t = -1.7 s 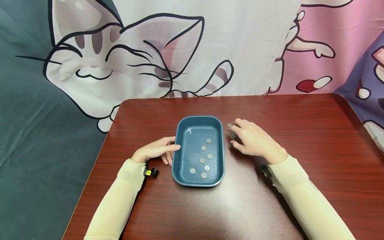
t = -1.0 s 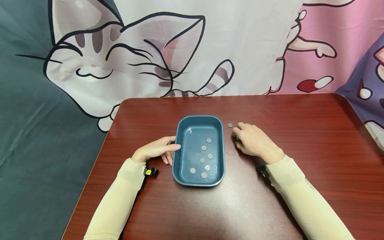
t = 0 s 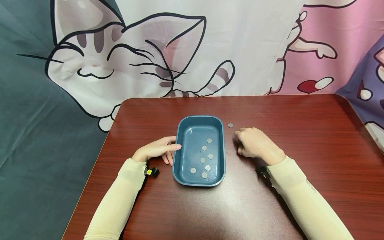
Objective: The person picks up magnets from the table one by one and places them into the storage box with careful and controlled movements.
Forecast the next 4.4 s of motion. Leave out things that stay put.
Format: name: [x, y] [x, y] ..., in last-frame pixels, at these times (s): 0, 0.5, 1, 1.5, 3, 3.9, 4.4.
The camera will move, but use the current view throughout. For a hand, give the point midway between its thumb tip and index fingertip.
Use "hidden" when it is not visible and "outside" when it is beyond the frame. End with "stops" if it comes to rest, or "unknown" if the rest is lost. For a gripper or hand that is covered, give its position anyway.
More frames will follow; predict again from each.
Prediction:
small round silver magnet: [237, 141] [238, 143] [235, 143] [226, 143] hidden hidden hidden
right hand: [241, 146] [240, 145] [237, 144] [227, 145] [190, 164] stops

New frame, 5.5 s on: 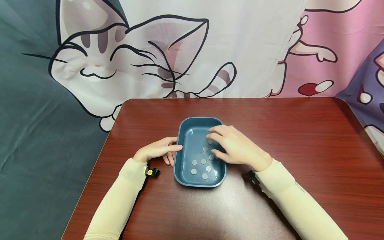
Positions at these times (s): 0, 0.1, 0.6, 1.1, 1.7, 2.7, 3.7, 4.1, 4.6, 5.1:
small round silver magnet: hidden hidden hidden hidden [230, 127] [233, 129] [224, 128] [211, 140] hidden hidden
right hand: [210, 145] [213, 140] [223, 128] [224, 124] [229, 128] [232, 132] [223, 130] [213, 142] [212, 153] [210, 151]

